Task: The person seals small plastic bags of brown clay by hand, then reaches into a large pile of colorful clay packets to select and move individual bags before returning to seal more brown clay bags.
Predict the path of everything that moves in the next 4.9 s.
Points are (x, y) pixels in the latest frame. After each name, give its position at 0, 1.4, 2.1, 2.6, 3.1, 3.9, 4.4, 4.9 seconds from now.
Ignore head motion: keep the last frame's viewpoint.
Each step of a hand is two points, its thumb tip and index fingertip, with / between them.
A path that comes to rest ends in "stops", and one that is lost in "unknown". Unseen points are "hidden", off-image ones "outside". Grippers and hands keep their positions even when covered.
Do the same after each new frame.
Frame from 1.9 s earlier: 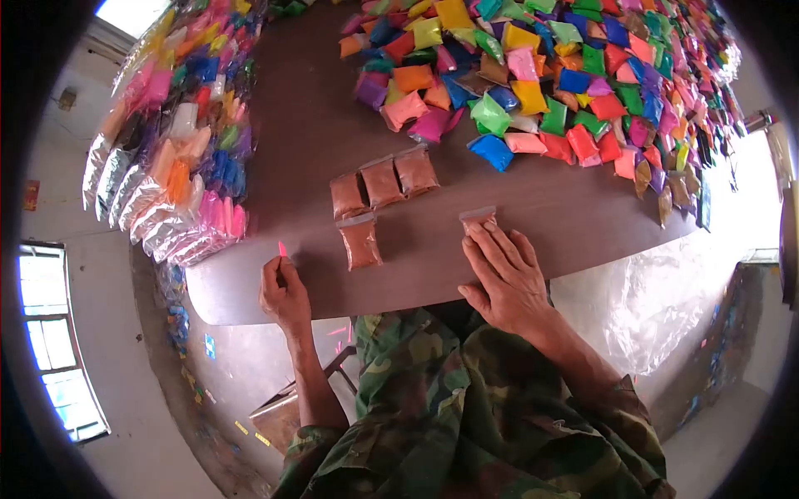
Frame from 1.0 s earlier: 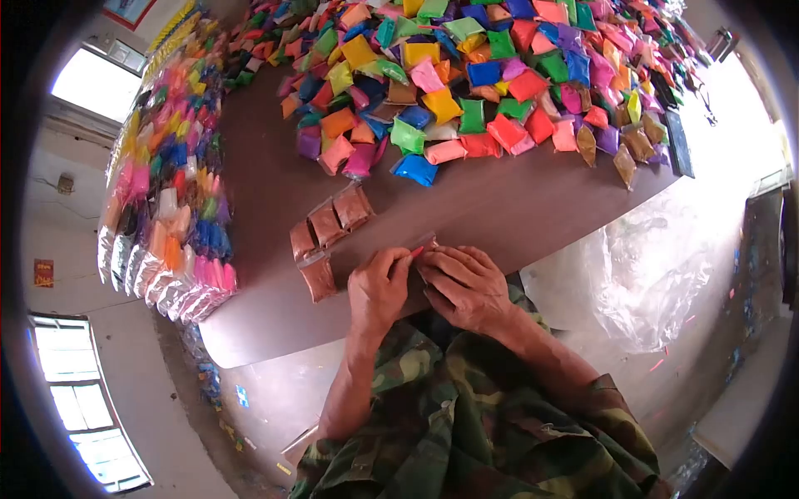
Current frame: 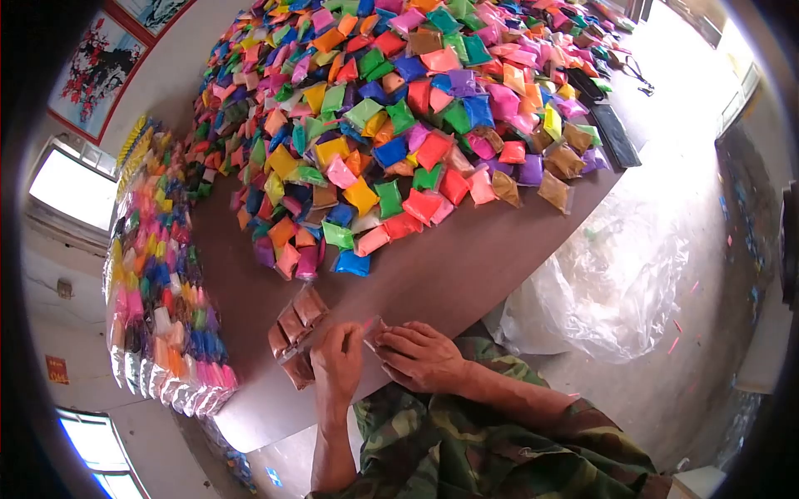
small pink pointed tool: (368, 324) (366, 334) (371, 317) (380, 318) (374, 323) (371, 323) (379, 337) (364, 332)
left hand: (358, 329)/(356, 330) (361, 343)/(355, 341) (364, 322)/(361, 322) (371, 324)/(370, 322) (368, 331)/(366, 330) (364, 328)/(361, 329) (372, 346)/(370, 344) (359, 341)/(357, 341)
right hand: (391, 363)/(378, 350) (380, 325)/(386, 321) (391, 341)/(381, 333) (391, 339)/(379, 326) (389, 339)/(382, 329) (388, 335)/(384, 329) (393, 335)/(387, 328) (388, 336)/(380, 325)

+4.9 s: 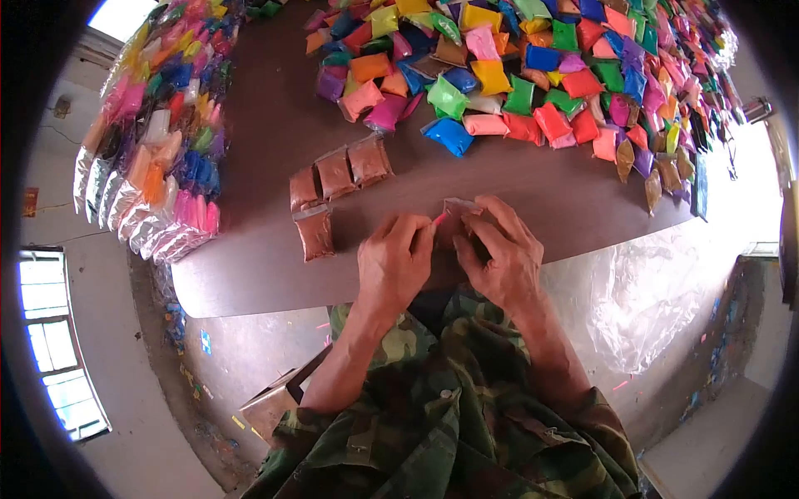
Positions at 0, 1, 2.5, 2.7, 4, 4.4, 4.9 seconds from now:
small pink pointed tool: (439, 220) (418, 216) (422, 199) (441, 218) (442, 200) (452, 207) (439, 206)
left hand: (426, 229)/(425, 226) (408, 225)/(406, 224) (414, 209)/(410, 205) (431, 228)/(427, 226) (432, 209)/(427, 207) (439, 210)/(436, 210) (432, 215)/(426, 212)

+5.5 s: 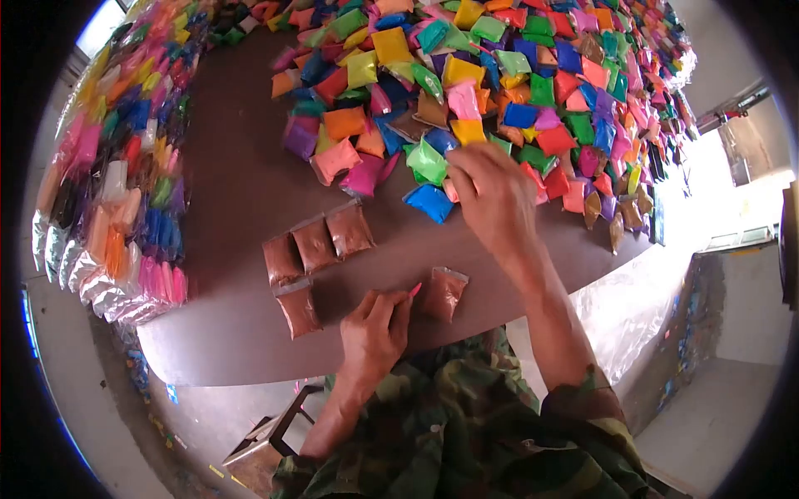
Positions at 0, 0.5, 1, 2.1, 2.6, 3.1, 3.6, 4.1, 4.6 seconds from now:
small pink pointed tool: (416, 291) (414, 290) (417, 292) (440, 293) (443, 269) (450, 255) (437, 259) (438, 282) (435, 277)
tan clay packet: (431, 110) (457, 116) (526, 241) (583, 246) stops
left hand: (405, 299)/(404, 296) (405, 301)/(403, 295) (408, 299)/(404, 298) (424, 298)/(424, 292) (432, 270)/(430, 268) (437, 257)/(434, 255) (425, 262)/(422, 260) (424, 283)/(421, 281) (425, 282)/(421, 280)
right hand: (454, 170)/(454, 155) (479, 124)/(481, 123) (552, 243)/(552, 241) (452, 322)/(445, 304) (459, 316)/(454, 299) (456, 320)/(453, 307) (458, 319)/(454, 306) (459, 316)/(455, 308) (451, 315)/(448, 297)

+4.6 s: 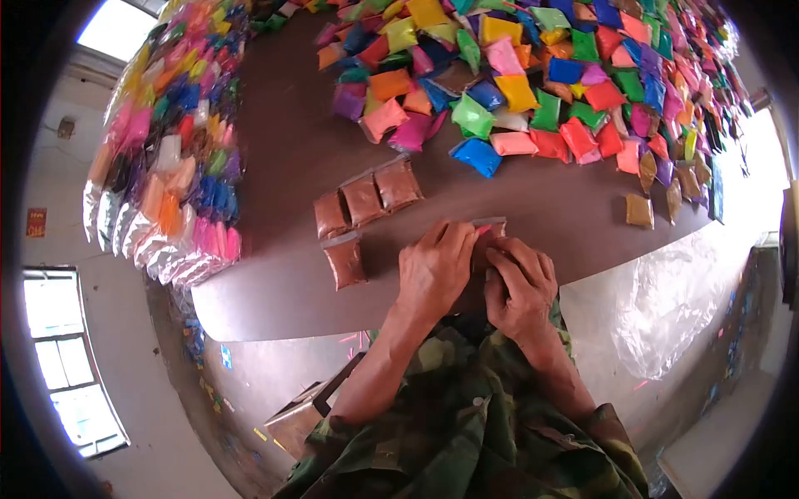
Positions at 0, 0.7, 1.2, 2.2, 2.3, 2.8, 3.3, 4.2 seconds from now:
small pink pointed tool: (482, 231) (467, 226) (445, 234) (318, 289) (302, 288) (291, 256) (289, 122) (305, 80)
reddish-brown clay bag: (488, 242) (485, 238) (480, 240) (398, 246) (391, 247) (379, 240) stops
left hand: (471, 235)/(467, 233) (460, 233)/(455, 234) (440, 242)/(435, 243) (314, 300)/(310, 300) (299, 299)/(297, 300) (287, 267)/(284, 267) (280, 127)/(284, 135) (299, 82)/(302, 88)
right hand: (497, 272)/(493, 251) (493, 266)/(492, 242) (492, 256)/(489, 241) (409, 262)/(395, 245) (399, 260)/(388, 244) (386, 258)/(383, 241) (492, 80)/(493, 74) (505, 31)/(519, 42)

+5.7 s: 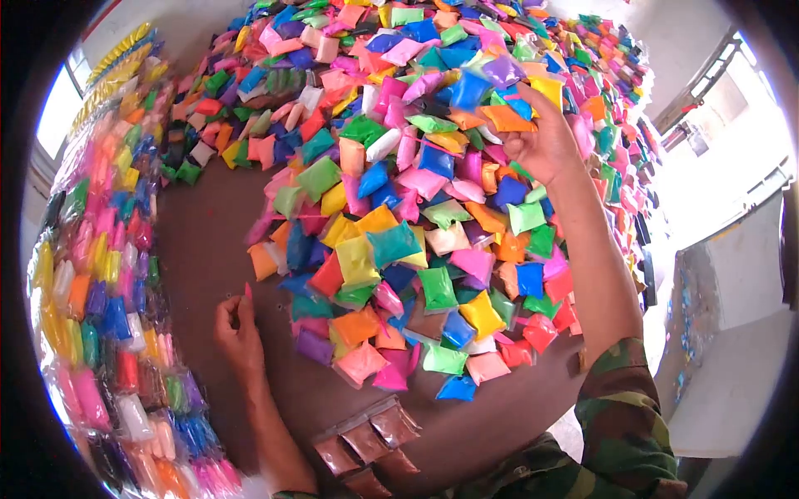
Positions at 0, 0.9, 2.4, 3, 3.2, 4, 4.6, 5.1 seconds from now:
right hand: (524, 82)/(505, 93) (491, 201)/(501, 179) (460, 156)/(453, 143) (513, 181)/(520, 162) (523, 180)/(527, 170) (367, 173)/(363, 163) (420, 136)/(410, 121) (454, 115)/(447, 97)

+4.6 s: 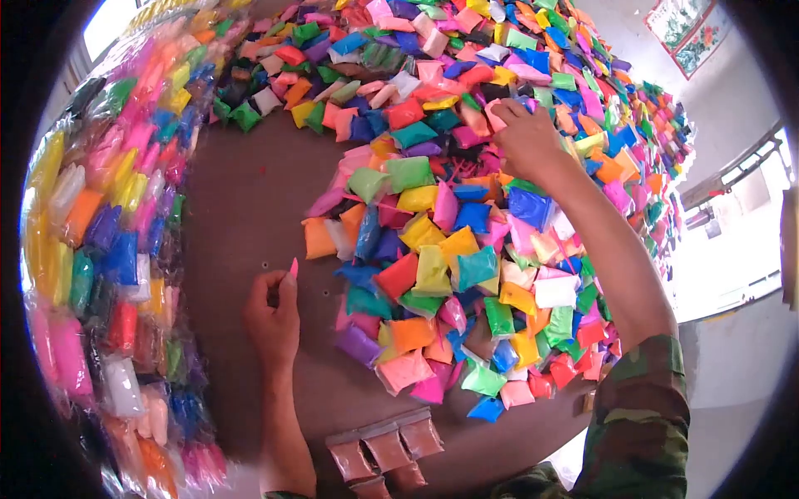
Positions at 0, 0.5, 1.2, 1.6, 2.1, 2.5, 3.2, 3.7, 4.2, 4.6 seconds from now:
right hand: (511, 162)/(504, 144) (552, 155)/(551, 136) (599, 191)/(604, 167) (602, 204)/(612, 182) (641, 189)/(632, 179) (592, 169)/(589, 151) (407, 143)/(396, 110) (523, 113)/(511, 92) (560, 151)/(555, 126) (567, 173)/(568, 146)

